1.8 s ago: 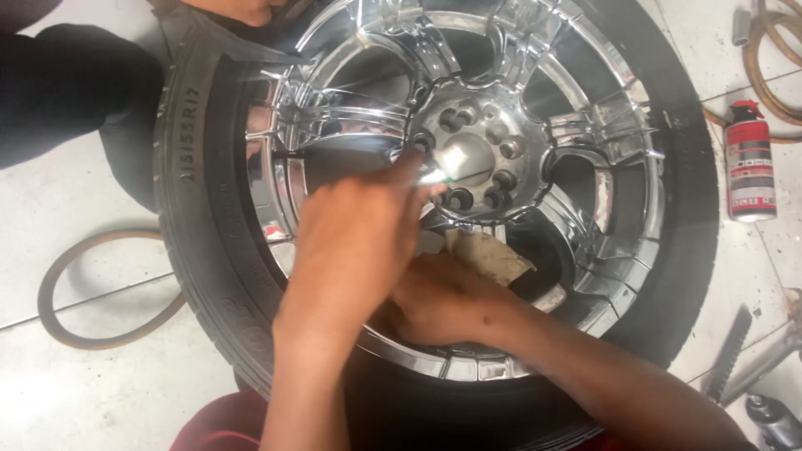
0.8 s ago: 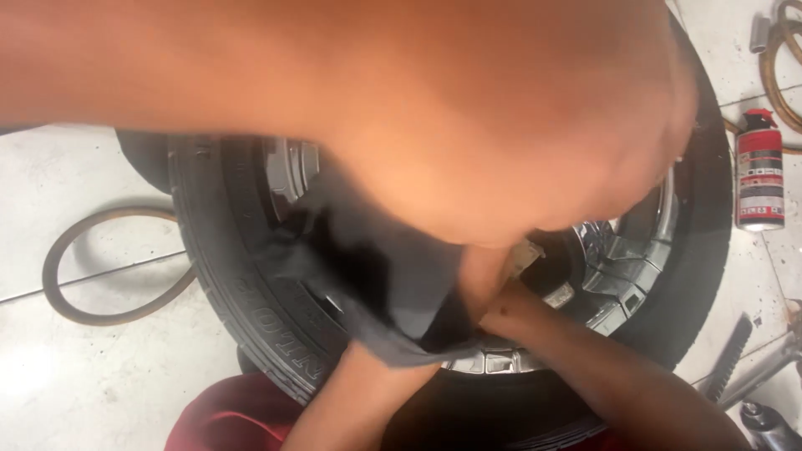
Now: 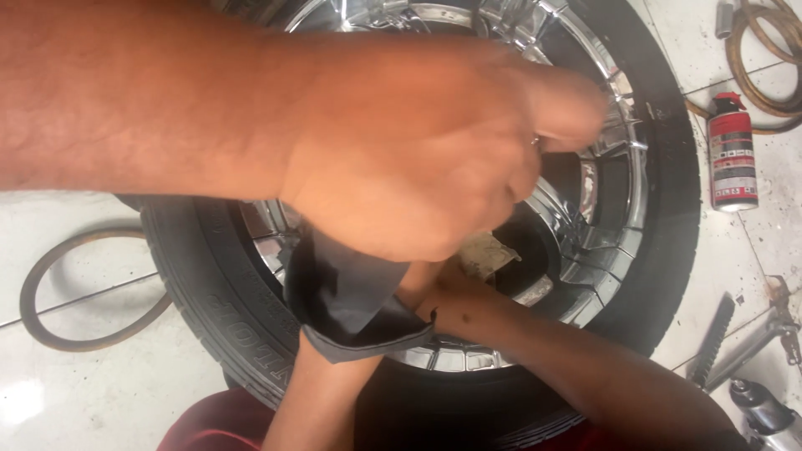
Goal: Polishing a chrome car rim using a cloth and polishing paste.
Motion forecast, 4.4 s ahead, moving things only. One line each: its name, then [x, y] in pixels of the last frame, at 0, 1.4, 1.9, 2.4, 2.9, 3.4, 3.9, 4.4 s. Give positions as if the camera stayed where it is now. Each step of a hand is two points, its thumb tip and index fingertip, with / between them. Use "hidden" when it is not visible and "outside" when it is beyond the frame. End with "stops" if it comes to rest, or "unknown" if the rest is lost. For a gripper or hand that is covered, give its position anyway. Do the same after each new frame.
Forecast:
polishing paste tube: hidden [504, 177] [479, 177] [460, 172] [461, 183] [421, 165] [408, 151] [412, 155]
beige polishing cloth: [484, 257] [482, 259] [475, 253] [486, 249] [568, 225] [526, 248] [509, 281] hidden
left hand: [465, 224]/[465, 208] [417, 225]/[386, 213] [454, 205]/[485, 138] [440, 202]/[461, 140] [430, 217]/[463, 166] [399, 198]/[421, 142] [398, 182]/[397, 119] [379, 190]/[396, 135]
right hand: [416, 318]/[399, 285] [381, 304]/[376, 296] [381, 302]/[385, 297] [412, 314]/[394, 310] [542, 219]/[558, 162] [526, 243]/[506, 193] [465, 348]/[400, 301] [427, 378]/[404, 315]

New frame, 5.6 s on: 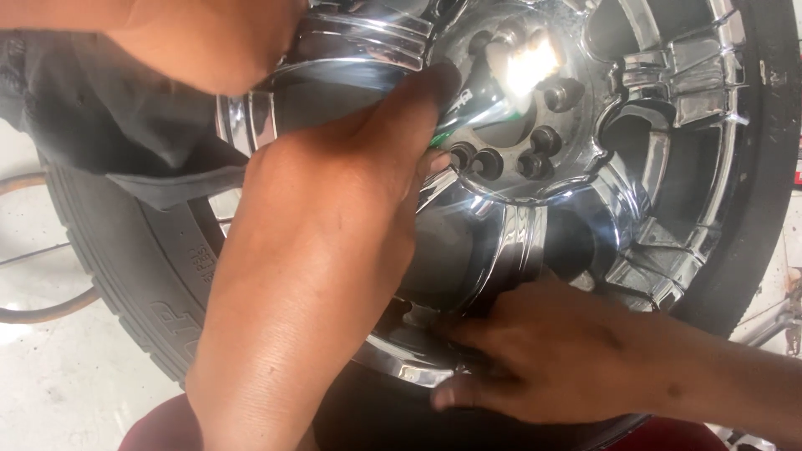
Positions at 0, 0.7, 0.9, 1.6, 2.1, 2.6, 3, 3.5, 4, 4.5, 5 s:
polishing paste tube: [474, 105] [478, 111] [472, 112] [481, 100] [534, 126] [472, 108] [462, 107] [468, 116] [456, 102] [444, 110] [433, 121]
beige polishing cloth: hidden hidden hidden hidden hidden hidden [432, 313] [421, 314] [410, 316] [399, 318] [412, 323]
left hand: [406, 157]/[444, 77] [425, 163]/[450, 77] [419, 165]/[446, 82] [401, 184]/[451, 79] [419, 207]/[479, 104] [372, 174]/[438, 71] [420, 166]/[428, 79] [413, 163]/[430, 96] [432, 166]/[435, 106] [431, 159]/[426, 97] [429, 164]/[423, 92]
right hand: [433, 403]/[411, 336] [436, 409]/[398, 312] [440, 418]/[409, 334] [447, 411]/[418, 325] [433, 401]/[415, 330] [455, 370]/[437, 307] [474, 372]/[419, 321] [415, 316]/[384, 310] [418, 308]/[413, 311] [438, 341]/[401, 332] [444, 344]/[405, 335]

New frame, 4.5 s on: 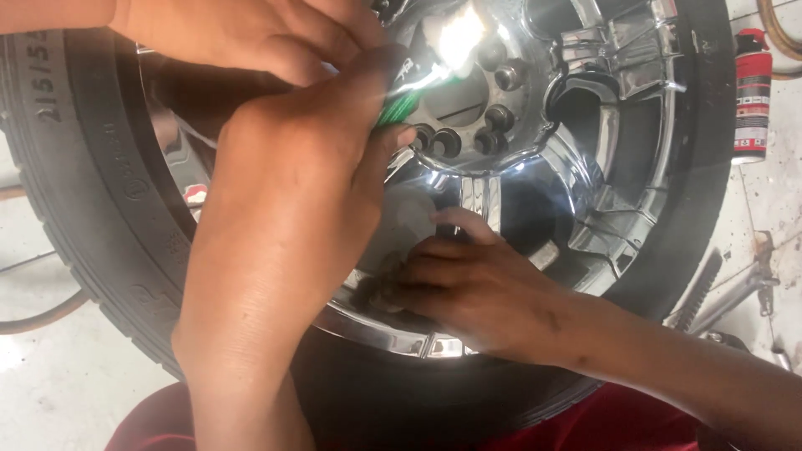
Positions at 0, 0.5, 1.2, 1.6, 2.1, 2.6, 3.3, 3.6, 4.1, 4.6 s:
polishing paste tube: [414, 83] [404, 93] [416, 83] [406, 100] [422, 95] [437, 78] [444, 69] [454, 62] [397, 60] [424, 35]
left hand: [405, 130]/[397, 71] [403, 134]/[394, 66] [391, 128]/[378, 92] [397, 140]/[384, 106] [403, 139]/[400, 81] [394, 127]/[397, 57] [409, 122]/[409, 45] [402, 129]/[404, 44] [389, 102]/[374, 17] [379, 115]/[369, 27]
right hand: [424, 310]/[389, 303] [430, 315]/[393, 309] [430, 311]/[393, 296] [429, 316]/[394, 313] [413, 326]/[358, 294] [411, 312]/[358, 301] [423, 320]/[360, 297] [414, 308]/[359, 292] [421, 317]/[377, 297] [404, 313]/[367, 300]

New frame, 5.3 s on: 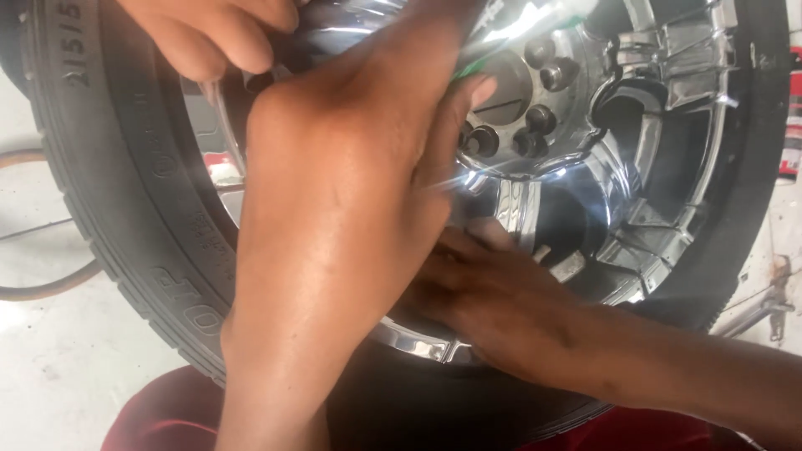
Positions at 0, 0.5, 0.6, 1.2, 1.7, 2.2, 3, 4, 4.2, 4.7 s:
polishing paste tube: [501, 31] [480, 43] [476, 36] [473, 36] [506, 33] [533, 26] [488, 45] [514, 35] [497, 41] [492, 44]
left hand: [460, 94]/[459, 21] [443, 101]/[441, 23] [456, 84]/[442, 20] [443, 110]/[439, 40] [445, 104]/[446, 25] [451, 118]/[463, 36] [454, 119]/[442, 21] [458, 100]/[455, 1] [444, 109]/[451, 12] [436, 119]/[451, 24]
right hand: [449, 326]/[399, 309] [472, 323]/[409, 296] [464, 329]/[406, 303] [457, 314]/[414, 303] [454, 315]/[401, 292] [454, 313]/[401, 294] [466, 338]/[413, 295] [424, 405]/[402, 288] [418, 411]/[399, 292] [420, 411]/[397, 286]

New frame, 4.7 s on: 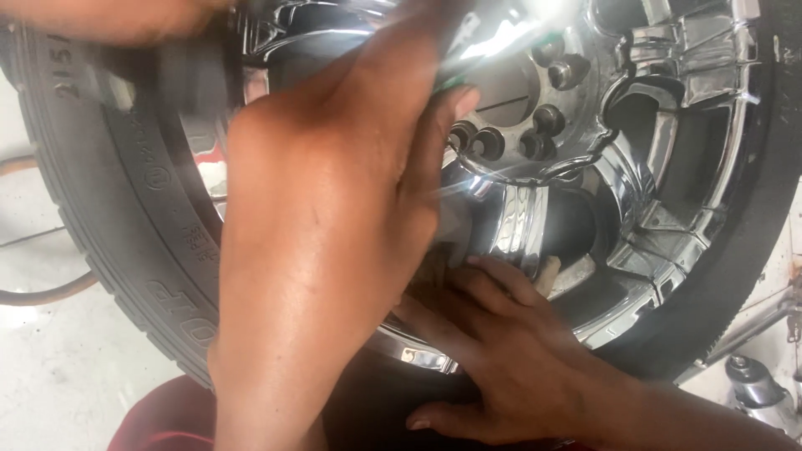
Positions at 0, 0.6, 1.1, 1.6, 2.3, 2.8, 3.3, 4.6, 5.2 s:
polishing paste tube: [482, 44] [472, 41] [464, 50] [474, 56] [456, 83] [472, 73] [463, 66] [516, 165] [504, 180]
beige polishing cloth: [434, 269] [426, 270] [426, 273] [424, 269] [425, 272] [440, 294] [456, 316] [625, 325] [613, 340]
left hand: [428, 125]/[438, 24] [434, 114]/[424, 29] [430, 114]/[414, 49] [427, 142]/[425, 38] [451, 119]/[429, 25] [449, 110]/[439, 20] [433, 131]/[418, 41] [454, 196]/[532, 120] [435, 209]/[516, 131]
right hand: [424, 422]/[398, 293] [428, 422]/[398, 299] [431, 419]/[396, 296] [435, 415]/[413, 290] [426, 415]/[400, 296] [419, 413]/[405, 287] [486, 345]/[467, 295] [566, 270]/[645, 162] [534, 279]/[614, 172]

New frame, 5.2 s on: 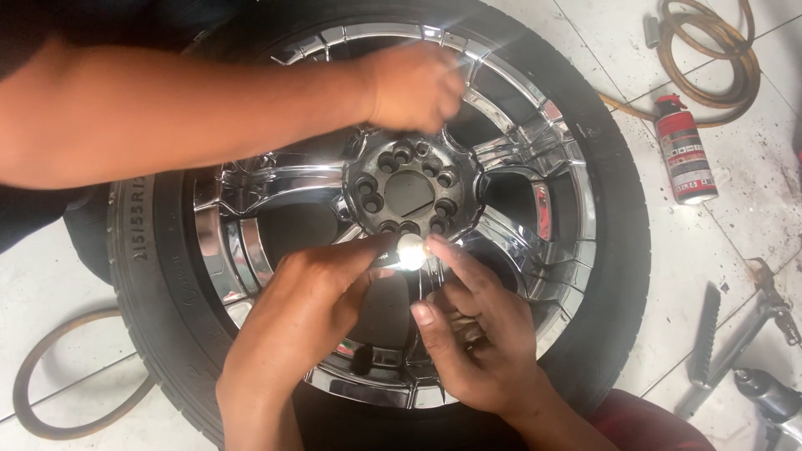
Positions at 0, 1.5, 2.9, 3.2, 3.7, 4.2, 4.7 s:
polishing paste tube: [393, 257] [389, 234] [384, 221] [379, 220] [375, 216] [386, 221] [381, 221]
left hand: [360, 281]/[391, 231] [346, 262]/[360, 218] [341, 252]/[354, 207] [339, 253]/[353, 201] [333, 258]/[350, 200] [339, 261]/[355, 210] [340, 262]/[348, 217]
right hand: [421, 308]/[438, 242] [417, 410]/[398, 345] [410, 373]/[378, 360] [404, 387]/[398, 358] [439, 360]/[400, 348] [433, 367]/[393, 360] [415, 355]/[377, 335]

